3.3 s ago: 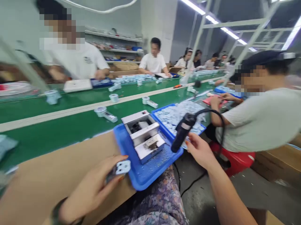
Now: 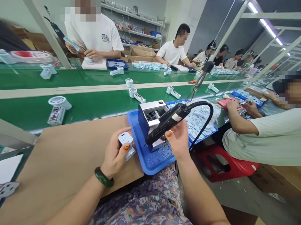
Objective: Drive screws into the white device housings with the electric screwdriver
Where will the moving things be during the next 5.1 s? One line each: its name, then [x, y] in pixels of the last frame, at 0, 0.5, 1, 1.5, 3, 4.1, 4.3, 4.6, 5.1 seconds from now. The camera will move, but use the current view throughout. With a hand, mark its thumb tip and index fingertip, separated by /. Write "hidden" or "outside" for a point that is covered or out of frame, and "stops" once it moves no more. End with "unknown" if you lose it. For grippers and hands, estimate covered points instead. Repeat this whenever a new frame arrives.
black electric screwdriver: [168, 122] [221, 134] [209, 115] [222, 113] [204, 118] hidden hidden [224, 115] [217, 116]
pale blue-white device housing: [127, 146] [130, 147] [130, 146] [137, 150] [137, 154] [135, 150] [134, 145] [133, 146] [131, 145]
small pale blue end cap: [125, 139] [128, 139] [127, 140] [139, 147] [140, 152] [138, 147] [137, 143] [135, 144] [132, 143]
left hand: [126, 144]/[128, 130] [128, 142]/[131, 131] [134, 142]/[131, 134] [146, 149]/[143, 139] [145, 157]/[147, 146] [145, 152]/[143, 142] [141, 147]/[139, 136] [140, 147]/[138, 139] [139, 147]/[136, 138]
right hand: [164, 133]/[169, 121] [202, 131]/[196, 126] [180, 114]/[180, 118] [199, 108]/[196, 118] [178, 115]/[179, 120] [152, 110]/[162, 119] [176, 108]/[177, 107] [188, 112]/[187, 116] [179, 116]/[180, 121]

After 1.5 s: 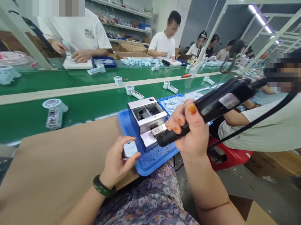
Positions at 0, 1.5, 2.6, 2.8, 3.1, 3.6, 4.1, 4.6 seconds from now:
black electric screwdriver: [207, 109] [186, 115] [179, 105] [188, 106] [202, 111] [197, 114] [202, 117] [197, 117]
pale blue-white device housing: [128, 153] [129, 156] [126, 152] [125, 147] [124, 148] [122, 147] [122, 148] [130, 152]
small pale blue end cap: [130, 149] [132, 154] [129, 149] [128, 145] [126, 145] [123, 145] [124, 145] [134, 150]
left hand: [138, 150]/[135, 140] [138, 159]/[139, 146] [136, 154]/[135, 143] [133, 149]/[131, 137] [132, 148]/[130, 139] [131, 148]/[127, 139] [132, 149]/[130, 139] [140, 156]/[139, 143]
right hand: [186, 102]/[186, 114] [167, 112]/[170, 117] [130, 110]/[145, 118] [159, 105]/[163, 104] [177, 108]/[178, 112] [168, 113]/[170, 118] [176, 114]/[179, 120] [157, 114]/[166, 120]

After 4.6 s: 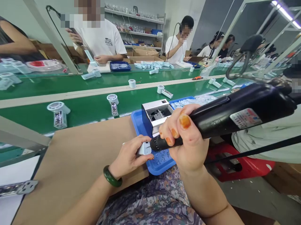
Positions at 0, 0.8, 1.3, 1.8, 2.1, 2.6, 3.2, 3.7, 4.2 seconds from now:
black electric screwdriver: [221, 117] [192, 119] [211, 124] hidden [198, 114] [187, 88] [189, 112] [165, 105] hidden
pale blue-white device housing: [143, 149] [124, 148] [138, 156] [140, 157] [141, 157] [141, 157] [138, 157] [135, 158] [133, 158]
small pale blue end cap: [147, 148] [127, 146] [142, 154] [144, 155] [145, 155] [145, 156] [142, 155] [140, 155] [137, 156]
left hand: [152, 155]/[151, 142] [136, 156]/[136, 142] [147, 165]/[149, 147] [150, 166]/[152, 149] [151, 167]/[153, 149] [152, 167]/[154, 152] [148, 167]/[151, 150] [145, 170]/[150, 152] [140, 170]/[146, 150]
right hand: [179, 113]/[184, 120] [175, 126]/[175, 128] [198, 120]/[199, 126] [170, 132]/[181, 131] [153, 116]/[167, 122] [124, 112]/[144, 120] [155, 114]/[162, 113] [125, 122]/[151, 127] unknown

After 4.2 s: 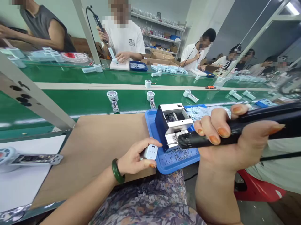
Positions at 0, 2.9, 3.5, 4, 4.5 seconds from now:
black electric screwdriver: [245, 128] [202, 121] stops
pale blue-white device housing: [113, 100] [140, 145] [150, 142] [157, 140] [147, 138]
small pale blue end cap: hidden hidden hidden [171, 148] [149, 138]
left hand: [156, 166]/[159, 149] [153, 149]/[155, 132] unknown

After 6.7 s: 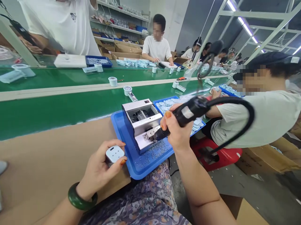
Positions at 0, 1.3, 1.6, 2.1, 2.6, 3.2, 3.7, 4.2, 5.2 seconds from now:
black electric screwdriver: [181, 117] [211, 118] [191, 124] [211, 128] [178, 118] [203, 122] [202, 119] [196, 118] [190, 117]
pale blue-white device housing: [114, 157] [129, 167] [130, 167] [130, 165] [113, 158] [120, 159] [126, 161] [119, 158] [114, 157]
small pale blue end cap: [115, 154] [142, 172] [143, 172] [144, 171] [114, 154] [122, 157] [129, 158] [122, 155] [115, 154]
left hand: [124, 155]/[122, 147] [145, 172]/[147, 167] [146, 171]/[150, 161] [147, 171]/[150, 164] [125, 155]/[124, 147] [131, 158]/[129, 149] [136, 161]/[135, 151] [132, 157]/[130, 147] [124, 155]/[122, 148]
right hand: [169, 110]/[174, 112] [203, 109]/[203, 111] [185, 114]/[185, 115] [208, 116]/[206, 117] [164, 113]/[169, 114] [184, 112]/[188, 115] [153, 113]/[172, 115] unknown

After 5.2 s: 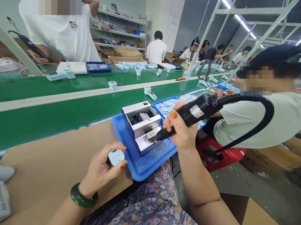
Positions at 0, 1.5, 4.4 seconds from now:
black electric screwdriver: [188, 116] [204, 123] [174, 116]
pale blue-white device housing: [115, 159] [124, 162] [83, 108]
pale blue-white device housing: [4, 193] [4, 193] [107, 164]
small pale blue end cap: [116, 157] [127, 159] hidden
left hand: [124, 158]/[122, 150] [134, 160]/[132, 153] [107, 173]/[116, 151]
right hand: [170, 112]/[175, 111] [179, 115]/[187, 116] [156, 150]/[152, 143]

